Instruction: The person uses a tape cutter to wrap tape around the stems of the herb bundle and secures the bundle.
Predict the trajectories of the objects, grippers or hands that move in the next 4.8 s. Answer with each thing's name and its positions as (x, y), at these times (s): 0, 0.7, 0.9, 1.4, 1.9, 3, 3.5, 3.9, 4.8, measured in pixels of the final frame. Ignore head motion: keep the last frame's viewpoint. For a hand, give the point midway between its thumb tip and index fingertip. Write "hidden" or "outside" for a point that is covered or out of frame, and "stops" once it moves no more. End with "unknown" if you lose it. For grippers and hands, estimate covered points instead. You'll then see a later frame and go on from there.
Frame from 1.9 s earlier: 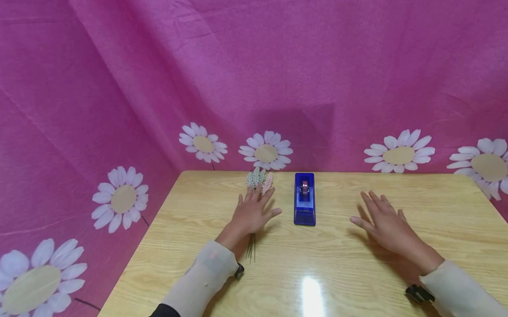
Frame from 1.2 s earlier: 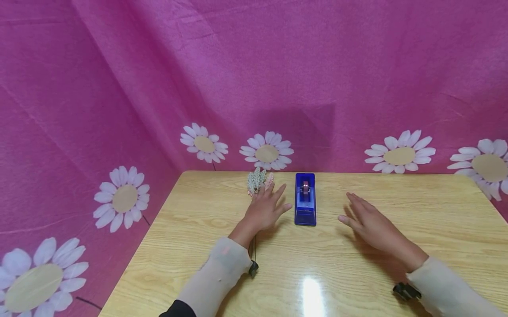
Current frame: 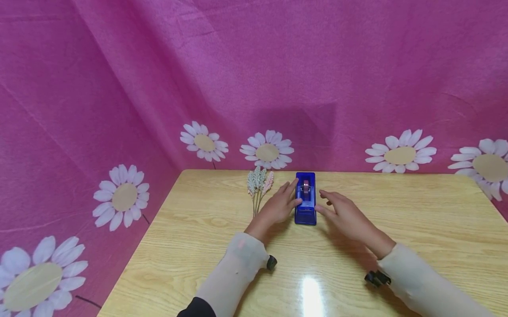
right hand: (319, 196) (310, 197) (309, 199) (306, 203) (307, 202) (306, 200) (306, 200) (307, 201) (308, 208)

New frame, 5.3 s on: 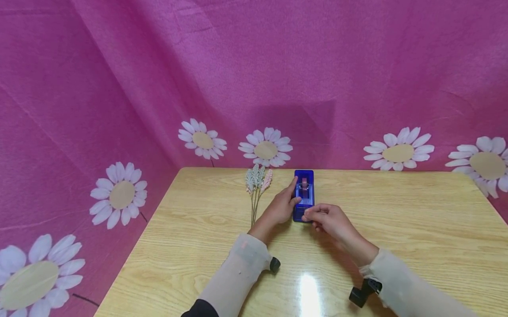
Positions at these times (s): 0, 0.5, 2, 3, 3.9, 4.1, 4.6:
strip of clear tape: (304, 210) (304, 215) (305, 220) stops
right hand: (305, 211) (304, 217) (304, 226) stops

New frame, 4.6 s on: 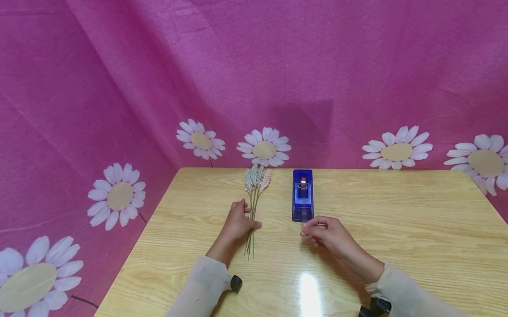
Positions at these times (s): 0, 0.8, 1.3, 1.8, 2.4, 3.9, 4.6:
bundle of green and pink herb sprigs: (255, 195) (261, 194) (261, 194) (261, 194) (261, 193) (258, 184) (274, 206)
strip of clear tape: (305, 220) (304, 220) (304, 220) (304, 220) (304, 219) (304, 202) (304, 183)
left hand: (256, 208) (252, 210) (252, 210) (253, 211) (249, 215) (241, 205) (236, 212)
right hand: (303, 226) (303, 225) (303, 224) (302, 224) (303, 223) (306, 203) (309, 181)

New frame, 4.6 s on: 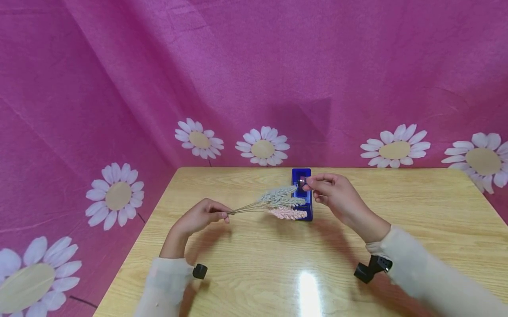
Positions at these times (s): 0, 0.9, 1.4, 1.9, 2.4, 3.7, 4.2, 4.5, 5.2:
bundle of green and pink herb sprigs: (272, 205) (310, 210) (352, 206) (353, 207) (351, 205) (333, 209) (361, 206) (364, 208) (361, 213)
strip of clear tape: (302, 182) (298, 189) (296, 197) (298, 206) (301, 212) (305, 197) (303, 206) stops
left hand: (235, 211) (278, 210) (298, 207) (301, 205) (300, 207) stops
right hand: (307, 180) (299, 177) (295, 185) (298, 198) (302, 207) (309, 189) (309, 206) (306, 209) (306, 210)

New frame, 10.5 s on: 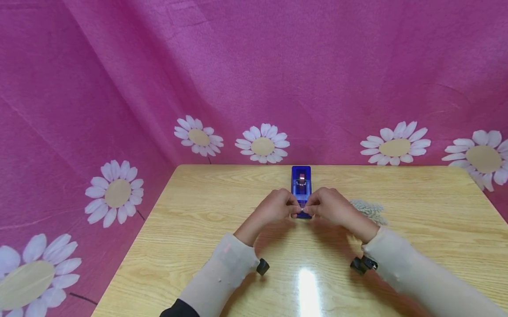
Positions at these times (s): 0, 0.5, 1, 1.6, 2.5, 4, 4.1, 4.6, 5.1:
bundle of green and pink herb sprigs: (362, 210) (348, 218) (352, 214) (356, 208) (357, 209) (361, 214) (361, 214) (361, 211) (359, 209)

